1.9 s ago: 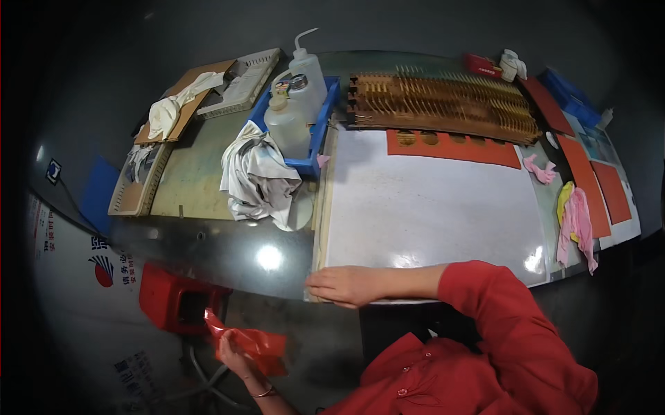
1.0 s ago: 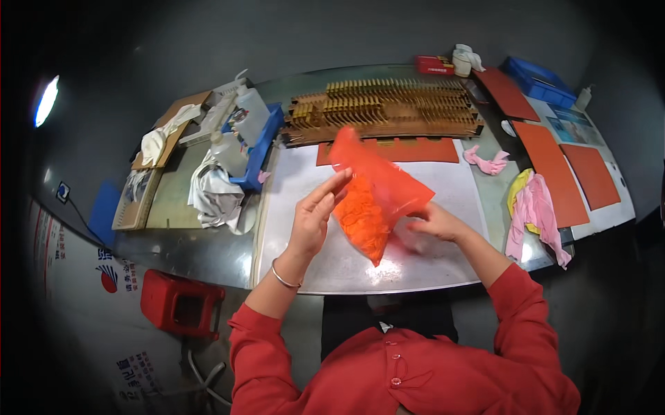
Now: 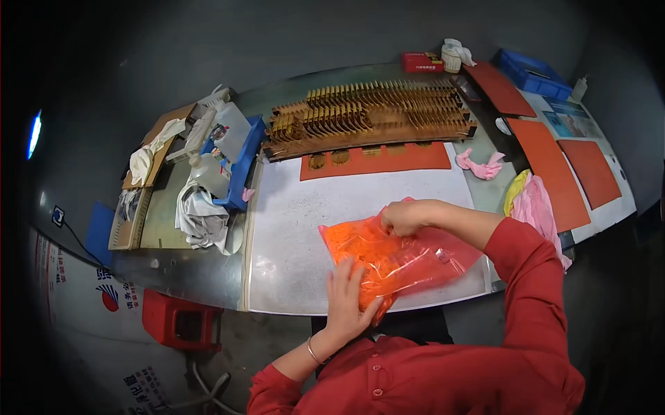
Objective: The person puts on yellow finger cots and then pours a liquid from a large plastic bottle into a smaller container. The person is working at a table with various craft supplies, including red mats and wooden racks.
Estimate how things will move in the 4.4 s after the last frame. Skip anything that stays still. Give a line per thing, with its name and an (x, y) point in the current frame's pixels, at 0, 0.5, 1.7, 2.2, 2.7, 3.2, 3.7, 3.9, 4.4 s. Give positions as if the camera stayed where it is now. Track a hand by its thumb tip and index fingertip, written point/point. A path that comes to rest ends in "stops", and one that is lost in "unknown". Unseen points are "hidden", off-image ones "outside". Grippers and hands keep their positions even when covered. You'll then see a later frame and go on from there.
pink plastic bag of finger cots: (397, 254) (382, 263) (387, 254) (385, 246) stops
handful of rolled yellow finger cots: hidden hidden (400, 211) (403, 234) (386, 250) (356, 250) (357, 242) (353, 246) (341, 256)
left hand: (380, 300)/(359, 265) (359, 271)/(334, 245) (341, 259)/(328, 228) (393, 216)/(415, 220) (380, 231)/(385, 238) (350, 233)/(357, 232) (349, 226)/(359, 221) (351, 236)/(360, 229) (359, 251)/(360, 248)
right hand: (398, 234)/(391, 235) (386, 254)/(388, 248) (405, 205)/(403, 208) (405, 234)/(405, 235) (427, 218)/(420, 212) (396, 235)/(387, 229) (367, 227)/(367, 228) (373, 231)/(372, 237) (371, 240)/(369, 256)

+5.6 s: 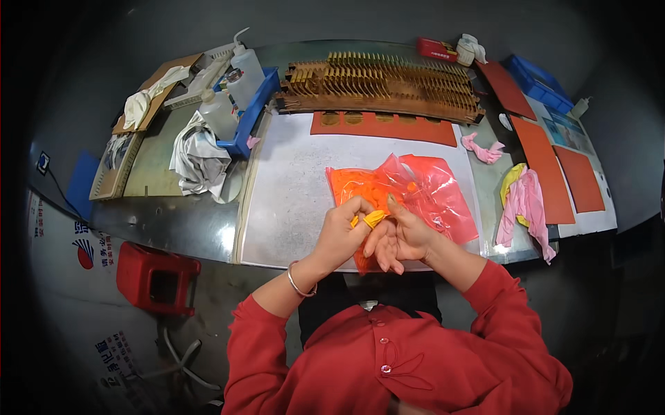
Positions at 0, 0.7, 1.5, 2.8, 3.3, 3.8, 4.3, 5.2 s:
handful of rolled yellow finger cots: (355, 221) (322, 218) (282, 214) (340, 248) hidden hidden hidden hidden
left hand: (374, 216)/(371, 215) (351, 228)/(348, 214) (293, 202)/(292, 196) (333, 227)/(352, 225) (348, 232)/(357, 221) (356, 259)/(366, 248) (368, 300)/(369, 295) (383, 298)/(380, 307)
right hand: (393, 193)/(367, 254) (364, 208)/(353, 259) (346, 277)/(355, 323) (342, 251)/(345, 242) (367, 227)/(365, 215) (372, 247)/(362, 231) (363, 285)/(349, 253) (376, 278)/(382, 298)

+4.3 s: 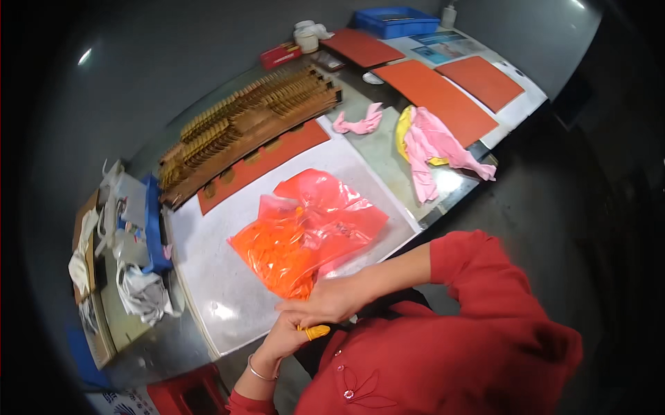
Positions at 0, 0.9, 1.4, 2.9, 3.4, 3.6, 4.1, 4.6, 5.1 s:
left hand: (326, 332)/(325, 327) (337, 324)/(342, 331) (292, 284)/(315, 303) (262, 282)/(273, 264) (253, 280)/(250, 262) (250, 279)/(247, 261) (251, 280)/(243, 262) (260, 274)/(257, 270) (265, 277)/(266, 274)
right hand: (308, 325)/(282, 305) (316, 312)/(337, 323) (317, 293)/(317, 295) (265, 269)/(268, 279) (264, 285)/(258, 278) (260, 283)/(258, 277) (255, 259)/(258, 267) (263, 265)/(266, 271) (268, 272)/(269, 273)

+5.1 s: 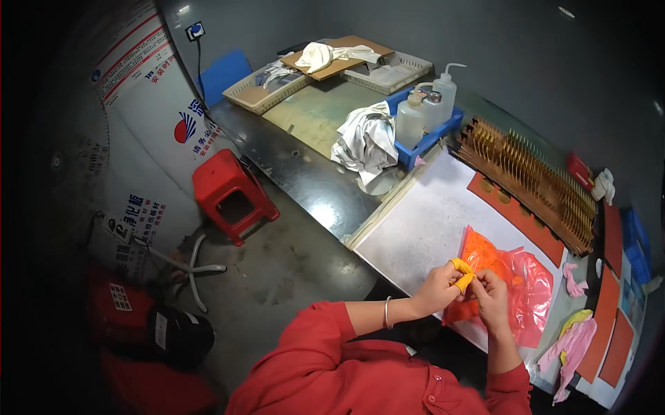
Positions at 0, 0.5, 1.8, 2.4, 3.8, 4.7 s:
left hand: (467, 278)/(469, 276) (474, 296)/(482, 292) (466, 268)/(470, 280) (459, 264)/(468, 253) (457, 299)/(467, 292) (457, 321)/(466, 306)
right hand: (473, 278)/(470, 279) (478, 295)/(469, 299) (478, 268)/(471, 253) (462, 287)/(463, 274) (464, 306)/(451, 292) (469, 316)/(450, 332)

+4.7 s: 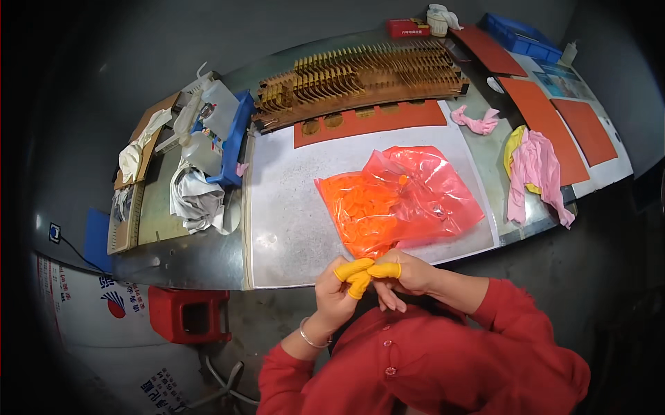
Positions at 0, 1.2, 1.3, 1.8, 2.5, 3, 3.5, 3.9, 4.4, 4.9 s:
handful of rolled yellow finger cots: hidden hidden hidden hidden hidden hidden (335, 255) (344, 241) (337, 237) (331, 242)
left hand: (366, 279)/(361, 260) (382, 274)/(386, 271) (379, 280)/(383, 275) (359, 293)/(361, 288) (367, 288)/(363, 285) (377, 281)/(382, 272) (302, 236)/(330, 218) (325, 245)/(337, 231) (332, 242)/(334, 233) (329, 250)/(327, 239)
right hand: (374, 263)/(372, 290) (398, 259)/(387, 285) (394, 261)/(384, 291) (375, 271)/(374, 305) (367, 304)/(374, 321) (367, 310)/(366, 324) (362, 257)/(342, 236) (349, 244)/(339, 220) (361, 247)/(346, 224) (358, 265)/(340, 243)

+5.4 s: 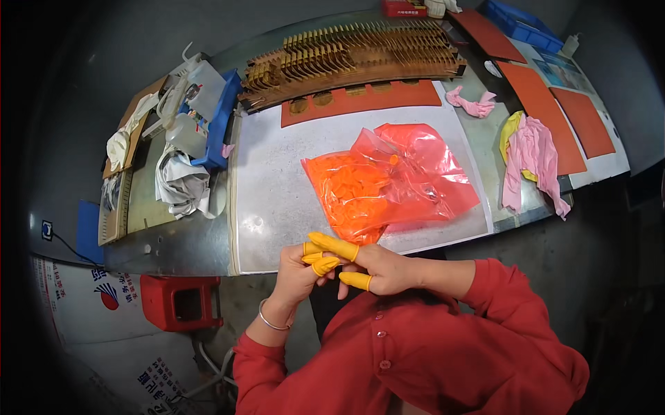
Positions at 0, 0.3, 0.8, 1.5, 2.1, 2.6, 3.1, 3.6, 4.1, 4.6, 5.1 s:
left hand: (332, 256)/(337, 247) (346, 256)/(351, 238) (340, 254)/(346, 254) (344, 268)/(344, 250) (353, 268)/(355, 252) (347, 240)/(360, 238) (363, 263)/(360, 253) (362, 262)/(362, 247) (384, 279)/(387, 260) (388, 229)/(365, 192) (386, 232)/(368, 196)
right hand: (345, 278)/(315, 235) (343, 247)/(323, 225) (349, 238)/(331, 219) (351, 252)/(332, 226) (363, 237)/(340, 216) (375, 233)/(347, 207) (368, 250)/(335, 233) (376, 258)/(339, 230) (382, 289)/(352, 279) (401, 169)/(394, 168) (398, 167)/(399, 164)

